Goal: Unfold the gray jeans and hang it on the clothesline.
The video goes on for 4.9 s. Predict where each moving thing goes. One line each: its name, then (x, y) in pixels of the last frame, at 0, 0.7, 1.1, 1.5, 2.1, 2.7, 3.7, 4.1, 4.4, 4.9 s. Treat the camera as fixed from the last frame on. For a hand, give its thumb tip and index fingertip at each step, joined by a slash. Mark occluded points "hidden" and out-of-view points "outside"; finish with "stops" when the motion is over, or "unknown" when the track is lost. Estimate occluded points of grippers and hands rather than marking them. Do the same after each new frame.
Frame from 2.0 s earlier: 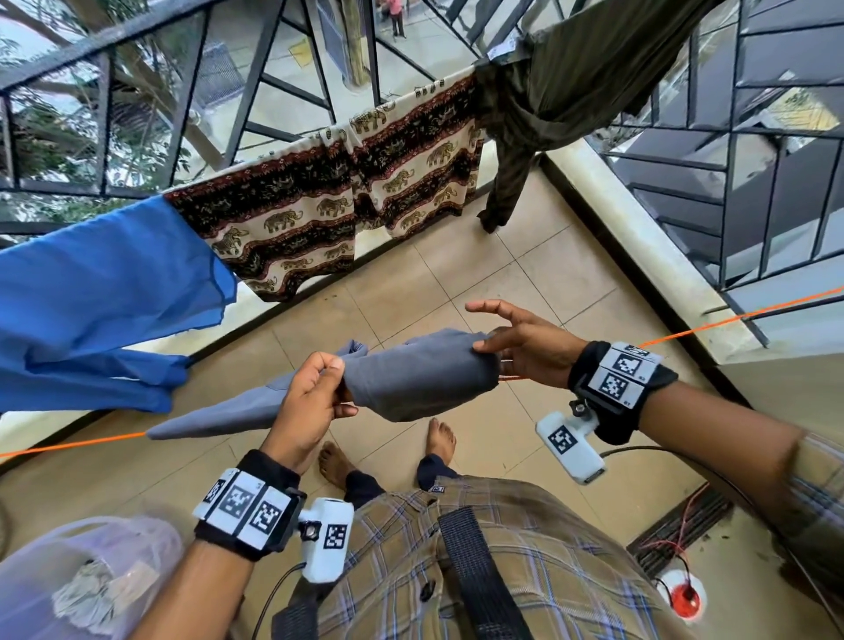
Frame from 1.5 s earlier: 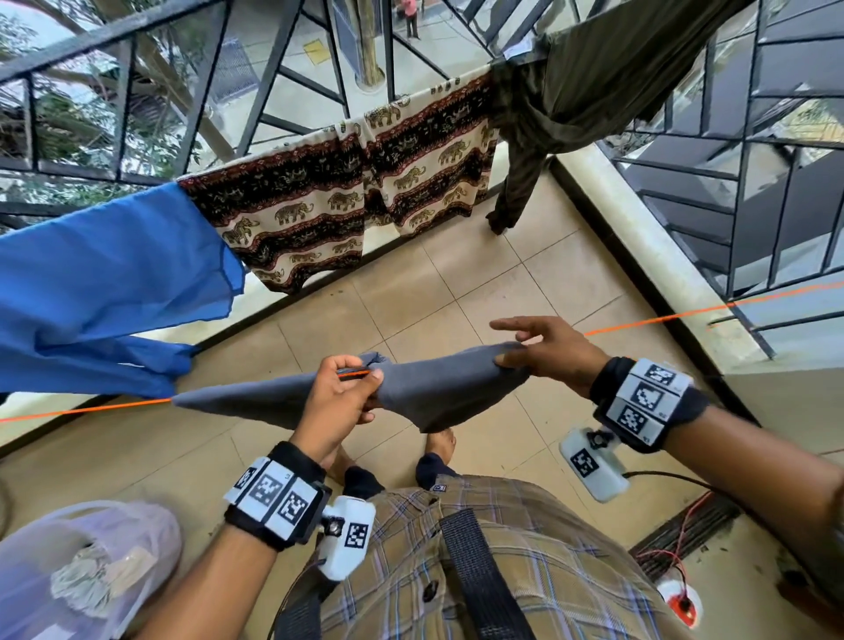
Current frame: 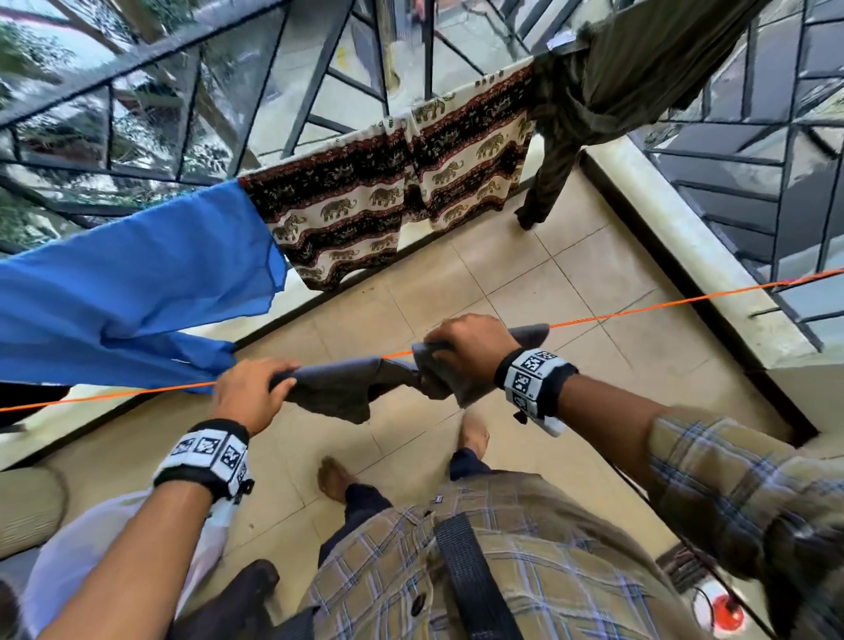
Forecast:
gray jeans: (393, 373) (122, 416) (39, 439) (2, 420) outside outside outside outside outside outside
left hand: (289, 382)/(295, 366) (8, 447)/(14, 436) outside outside outside outside outside outside outside outside
right hand: (436, 361)/(429, 344) (128, 425)/(141, 424) (26, 432)/(47, 420) outside/(7, 418) outside outside outside outside outside outside

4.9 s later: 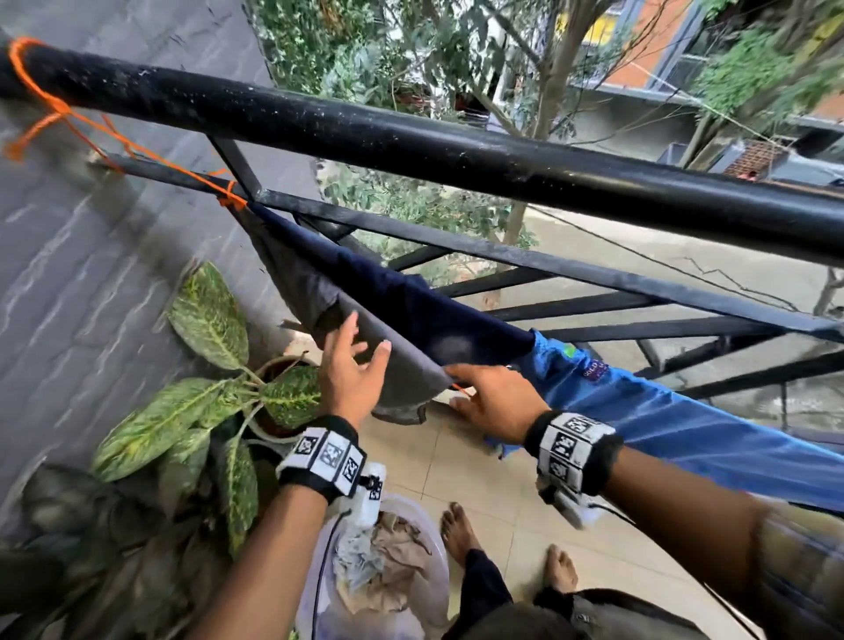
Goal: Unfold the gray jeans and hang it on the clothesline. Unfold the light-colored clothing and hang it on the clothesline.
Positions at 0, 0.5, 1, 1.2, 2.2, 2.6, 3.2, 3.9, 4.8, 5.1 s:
gray jeans: (340, 314) (356, 319) (365, 346) stops
light beige garment: (396, 565) (396, 565) (396, 565) (396, 565) (397, 566) (401, 574) (422, 636) (337, 635) (343, 616) (364, 606)
left hand: (386, 345)/(359, 313) (387, 358)/(371, 332) outside/(396, 629) outside outside outside outside outside outside outside
right hand: (450, 398)/(443, 373) (465, 396)/(458, 384) (432, 620)/(421, 614) outside (438, 636)/(427, 626) outside outside outside outside outside

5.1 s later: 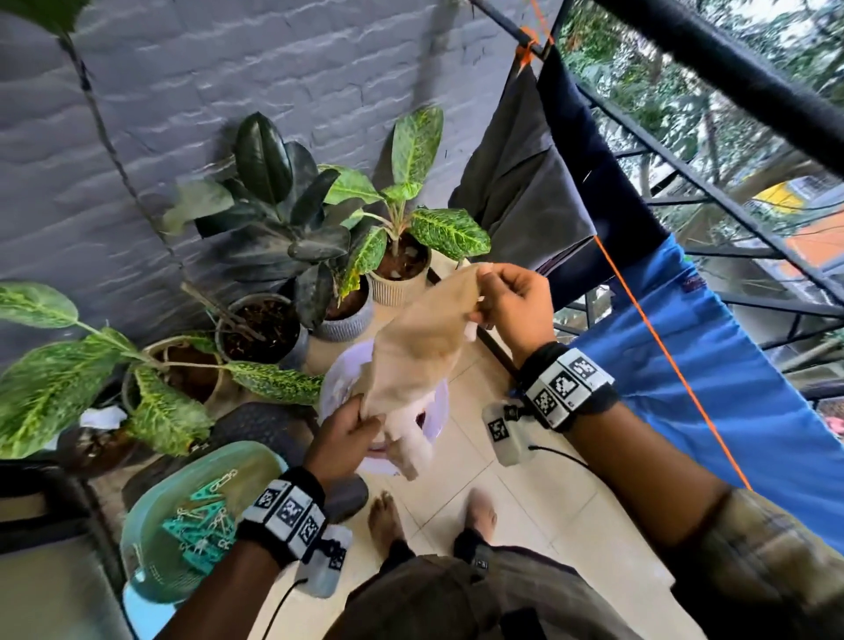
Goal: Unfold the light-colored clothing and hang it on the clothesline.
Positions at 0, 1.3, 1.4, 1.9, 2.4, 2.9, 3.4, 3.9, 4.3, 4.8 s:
light beige garment: (415, 359) (404, 395) (415, 403) (432, 380) (419, 399) (427, 395) (534, 376) (843, 638) outside outside
left hand: (384, 417)/(391, 401) (424, 434)/(402, 406) (414, 413)/(402, 400) (376, 369)/(359, 350) (359, 383)/(356, 388) (350, 403)/(325, 405) (486, 350)/(466, 352) (787, 639)/(696, 583) outside outside
right hand: (484, 277)/(474, 290) (411, 376)/(418, 365) (415, 362)/(424, 353) (499, 322)/(506, 327) (499, 350)/(509, 349) (493, 336)/(513, 344) (665, 312)/(691, 330) outside outside outside

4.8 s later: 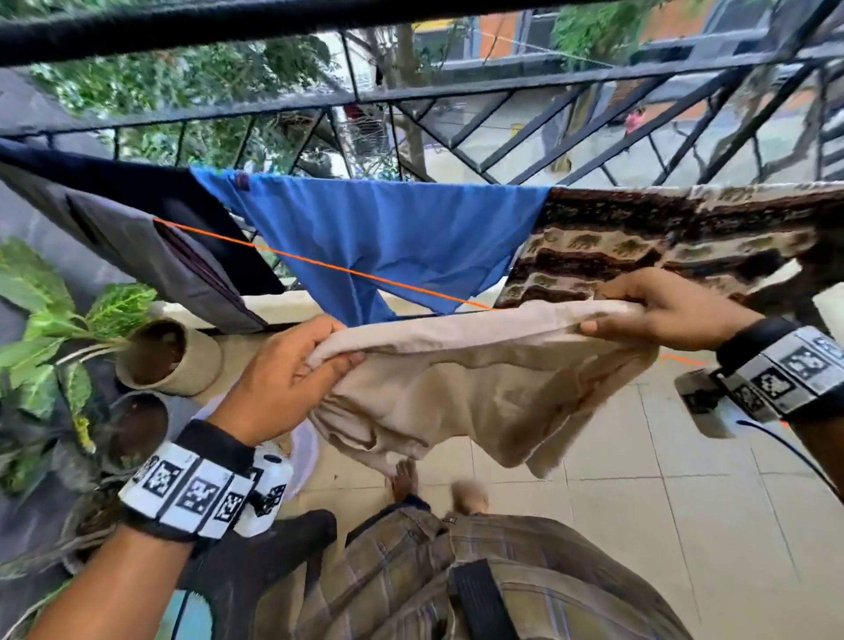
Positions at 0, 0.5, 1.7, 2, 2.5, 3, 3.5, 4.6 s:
light beige garment: (481, 380) (464, 363) (481, 329) (496, 339) (527, 342) (536, 351) (583, 361) (557, 386)
left hand: (356, 353)/(351, 355) (360, 323)/(358, 321) (383, 325)/(386, 336) (393, 311)/(387, 316) (389, 287)/(389, 284) (413, 306)/(419, 305) (411, 309)/(421, 307) (395, 318)/(402, 316)
right hand: (588, 327)/(613, 331) (608, 340)/(622, 366) (449, 260)/(441, 252) (496, 271)/(493, 265) (668, 400)/(697, 402) (675, 400)/(686, 410) (836, 379)/(822, 388) (720, 429)/(739, 432)

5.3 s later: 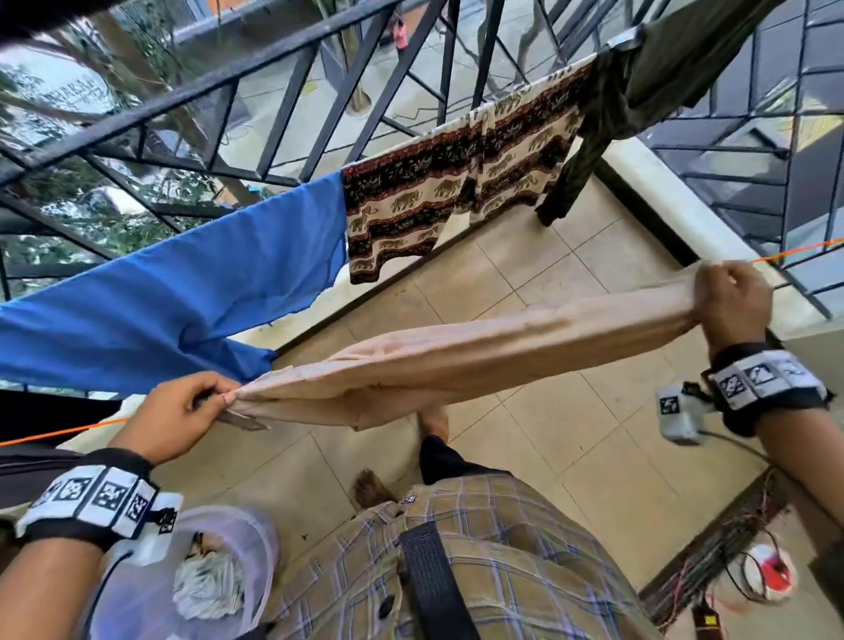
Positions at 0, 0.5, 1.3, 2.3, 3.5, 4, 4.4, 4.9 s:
light beige garment: (468, 359) (437, 345) (424, 354) (398, 360) (355, 378) (359, 350) (352, 362) (342, 365)
left hand: (230, 397)/(239, 400) (202, 408)/(201, 411) (191, 385)/(193, 391) (96, 396)/(117, 406) (136, 439)/(128, 428) (127, 392)/(124, 379) unknown
right hand: (707, 264)/(695, 276) (662, 259)/(673, 264) (639, 276)/(643, 288) (680, 248)/(687, 256) (476, 326)/(476, 313) (572, 298)/(571, 300) (588, 324)/(575, 316) (519, 314)/(496, 299)

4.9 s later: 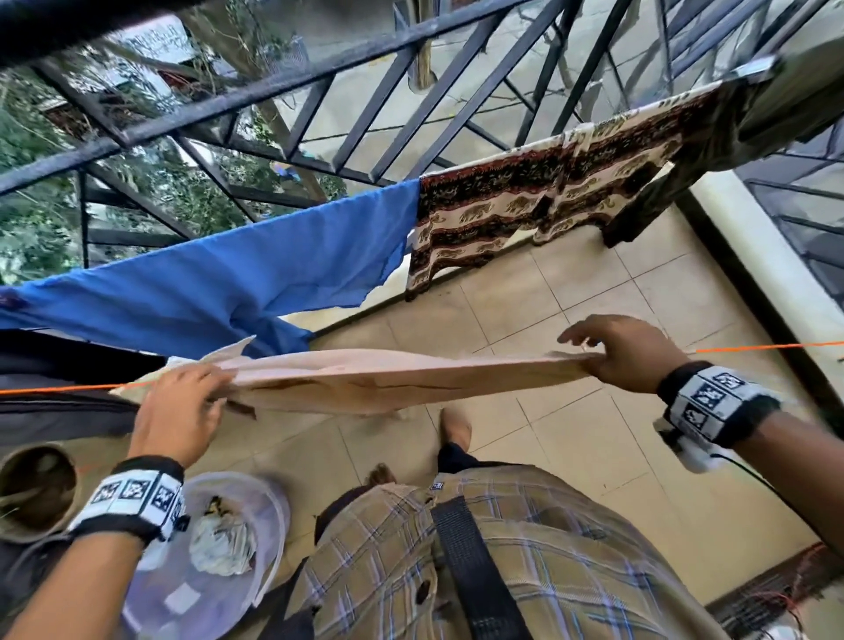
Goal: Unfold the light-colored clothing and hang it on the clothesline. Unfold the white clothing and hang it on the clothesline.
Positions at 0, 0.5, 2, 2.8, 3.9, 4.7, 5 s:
light beige garment: (389, 380) (392, 370) (331, 378) (301, 375) (269, 299) stops
left hand: (213, 412)/(224, 382) (133, 402)/(145, 394) outside (90, 424)/(102, 402) outside outside (170, 630)/(165, 627)
right hand: (586, 365)/(563, 344) (505, 367)/(492, 359) (457, 402)/(448, 395) (448, 394)/(432, 390) (137, 629)/(149, 615) (162, 590)/(170, 582) (197, 554)/(206, 546)

